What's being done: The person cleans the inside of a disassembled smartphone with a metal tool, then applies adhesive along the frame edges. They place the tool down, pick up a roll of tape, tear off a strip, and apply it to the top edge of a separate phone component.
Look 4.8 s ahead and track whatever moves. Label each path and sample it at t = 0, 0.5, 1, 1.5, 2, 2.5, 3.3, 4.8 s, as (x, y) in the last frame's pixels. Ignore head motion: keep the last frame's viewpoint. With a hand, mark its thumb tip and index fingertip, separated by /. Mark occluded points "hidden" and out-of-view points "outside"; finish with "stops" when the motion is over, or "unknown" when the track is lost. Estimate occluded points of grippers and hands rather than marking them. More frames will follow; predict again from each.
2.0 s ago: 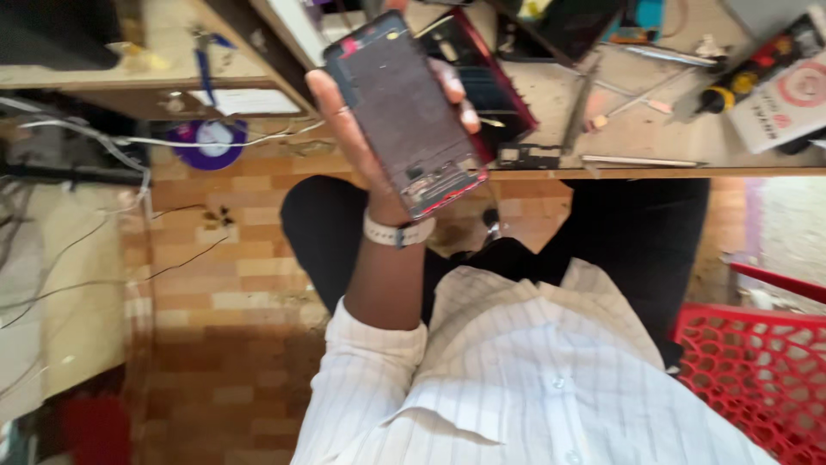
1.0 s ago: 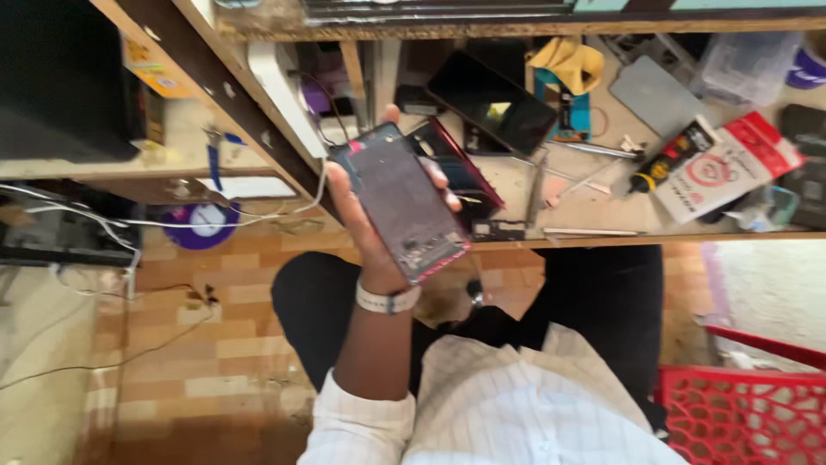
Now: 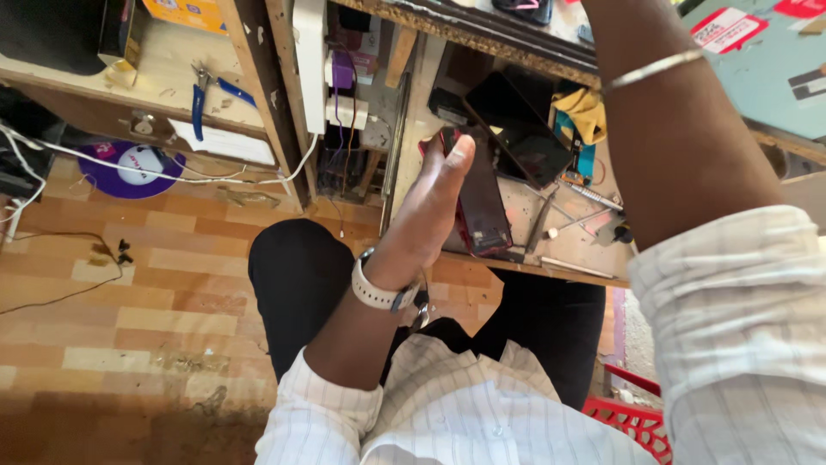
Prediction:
phone display panel: hidden hidden (577, 30) (609, 200) (596, 182) (590, 198) (604, 217) (604, 217)
small roll of white tape: hidden outside (481, 23) (508, 60) (537, 99) (554, 230) (604, 370) (587, 348)
left hand: (461, 146)/(457, 126) (464, 158)/(466, 154) (470, 167)/(434, 146) outside (523, 103)/(521, 90) (521, 239)/(528, 220) (578, 367)/(589, 348) (558, 338)/(563, 327)

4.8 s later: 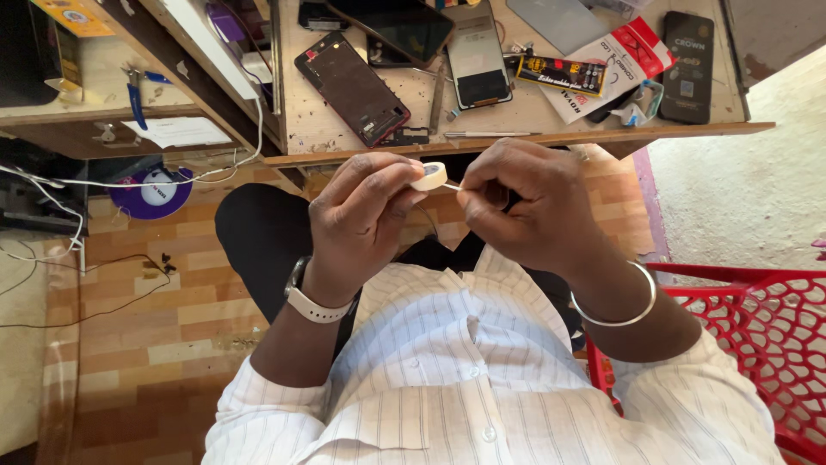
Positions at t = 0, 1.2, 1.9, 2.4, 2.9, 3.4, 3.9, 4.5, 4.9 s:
small roll of white tape: (429, 176) (371, 154) (438, 200) (434, 222) (422, 211) (431, 218) (430, 214) (436, 199) (436, 197)
left hand: (427, 186)/(417, 169) (369, 158)/(365, 160) (432, 191)/(431, 188) (458, 205)/(451, 202) (444, 197)/(441, 200) (424, 170)/(443, 179) (402, 164)/(438, 176) (421, 184)/(450, 192) (423, 185)/(442, 185)
right hand: (467, 193)/(473, 187) (512, 151)/(510, 146) (507, 199)/(502, 187) (478, 214)/(471, 199) (465, 209)/(470, 190) (520, 151)/(533, 143) (433, 238)/(449, 195) (445, 230)/(474, 176) (440, 221)/(453, 192)

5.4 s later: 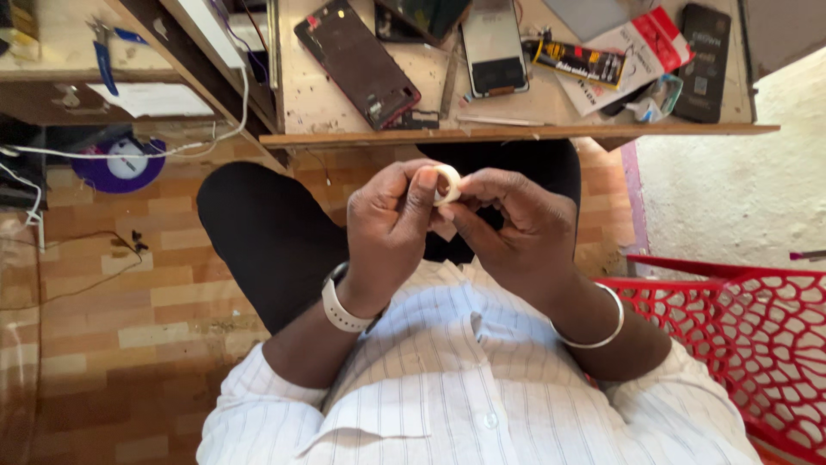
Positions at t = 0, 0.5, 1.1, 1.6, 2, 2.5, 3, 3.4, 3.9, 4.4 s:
small roll of white tape: (444, 183) (437, 178) (416, 175) (415, 171) (423, 180) (420, 177) (420, 176) (423, 179) (439, 163) (444, 147)
left hand: (431, 173)/(447, 176) (422, 167)/(437, 169) (407, 165)/(416, 162) (400, 163)/(416, 164) (414, 168)/(416, 162) (409, 168)/(410, 164) (408, 163)/(414, 161) (415, 166)/(417, 163) (438, 188)/(422, 158) (447, 165)/(433, 155)
right hand: (449, 207)/(464, 186) (444, 199)/(458, 180) (441, 178)/(442, 169) (446, 184)/(455, 161) (447, 186)/(453, 178) (444, 187)/(451, 165) (437, 186)/(442, 171) (446, 183)/(450, 171) (467, 161)/(463, 165) (490, 147)/(480, 150)

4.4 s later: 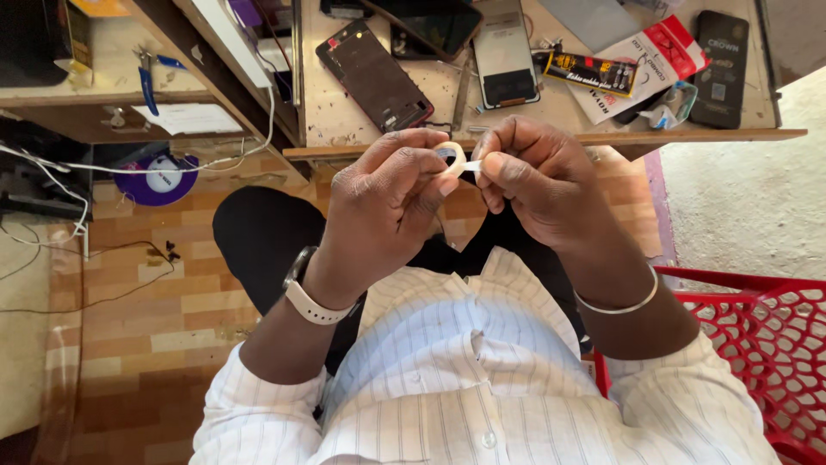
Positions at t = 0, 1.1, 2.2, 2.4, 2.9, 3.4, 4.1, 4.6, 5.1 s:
phone display panel: (503, 54) (503, 54) (503, 54) (503, 54) (503, 54) (503, 54) (503, 54) (518, 102) (547, 61)
small roll of white tape: (449, 160) (463, 216) (446, 132) (449, 125) (455, 107) stops
strip of white tape: (471, 165) (486, 220) (512, 125) (518, 104) (520, 146) (499, 115) (577, 89) (591, 109) (600, 111)
left hand: (452, 178)/(439, 168) (479, 231)/(457, 222) (447, 131)/(443, 133) (463, 103)/(462, 95) (510, 115)/(504, 85) (479, 111)/(472, 118) (460, 95)/(467, 68) (509, 87)/(529, 79) (525, 71)/(576, 28)
right hand: (498, 159)/(488, 162) (484, 222)/(505, 220) (537, 156)/(571, 172) (538, 110)/(551, 118) (553, 115)/(531, 126) (536, 114)/(533, 94) (587, 97)/(594, 94) (603, 124)/(601, 127) (614, 137)/(607, 133)

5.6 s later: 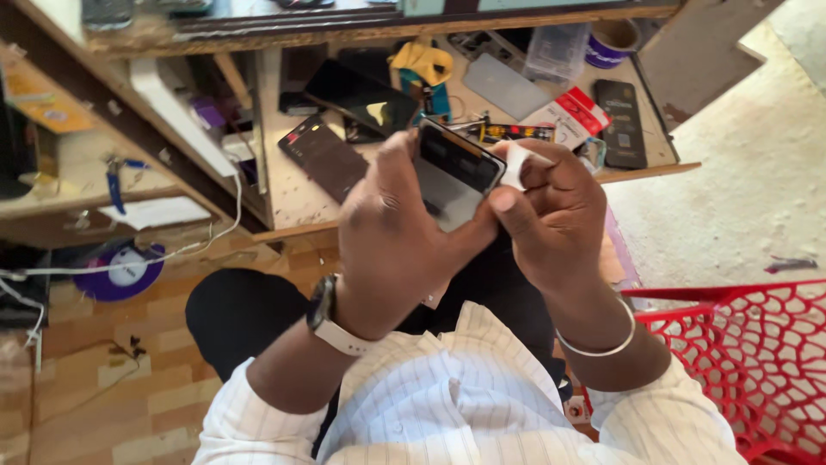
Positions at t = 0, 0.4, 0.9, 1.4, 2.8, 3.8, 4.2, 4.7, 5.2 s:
phone display panel: (454, 181) (430, 293) (437, 343) (441, 347) stops
strip of white tape: (515, 163) (463, 226) (437, 252) (438, 279) (444, 299) (441, 299) (443, 301) stops
left hand: (499, 193)/(420, 130) (426, 278)/(416, 258) (431, 331)/(429, 303) (407, 288)/(431, 271) (423, 309)/(413, 311) (420, 310)/(410, 312) (420, 313)/(409, 314) (422, 316)/(412, 315) (423, 319)/(412, 316)
right hand: (503, 194)/(509, 157) (462, 239)/(466, 215) (447, 269)/(460, 251) (460, 291)/(444, 284) (471, 306)/(472, 293) (474, 297)/(470, 294) (475, 301)/(477, 298) stops

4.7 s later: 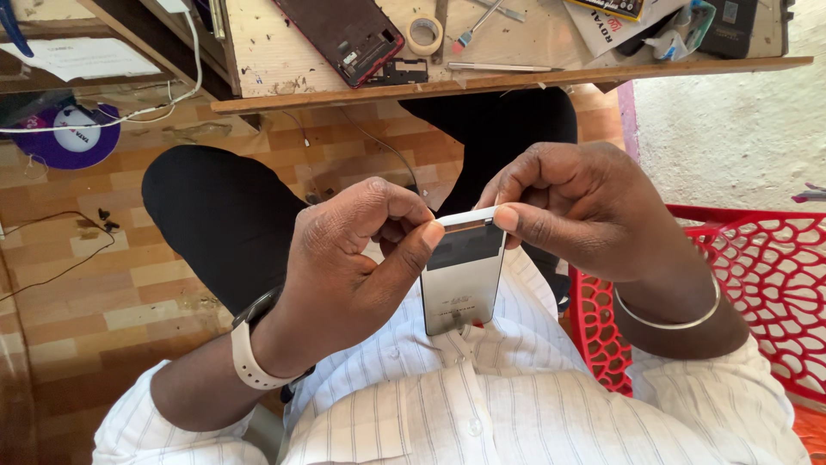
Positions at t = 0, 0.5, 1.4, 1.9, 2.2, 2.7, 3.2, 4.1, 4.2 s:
phone display panel: (462, 275) (462, 277) (461, 278) (460, 278) (462, 280) (461, 281) (462, 285) (477, 264) (476, 264)
strip of white tape: (466, 217) (467, 219) (468, 224) (470, 227) (471, 230) (462, 239) (465, 249) hidden hidden
left hand: (438, 230)/(424, 227) (440, 234)/(425, 228) (441, 239)/(429, 231) (445, 245)/(433, 236) (444, 251)/(434, 240) (447, 261)/(451, 222) (475, 250)/(448, 248) (474, 254)/(471, 240) (473, 254)/(459, 250)
right hand: (505, 218)/(505, 217) (501, 217)/(502, 214) (501, 221)/(516, 219) (501, 225)/(513, 216) (503, 228)/(509, 216) (510, 238)/(502, 230) (507, 237)/(500, 234) (517, 221)/(526, 205) (511, 215)/(518, 204)

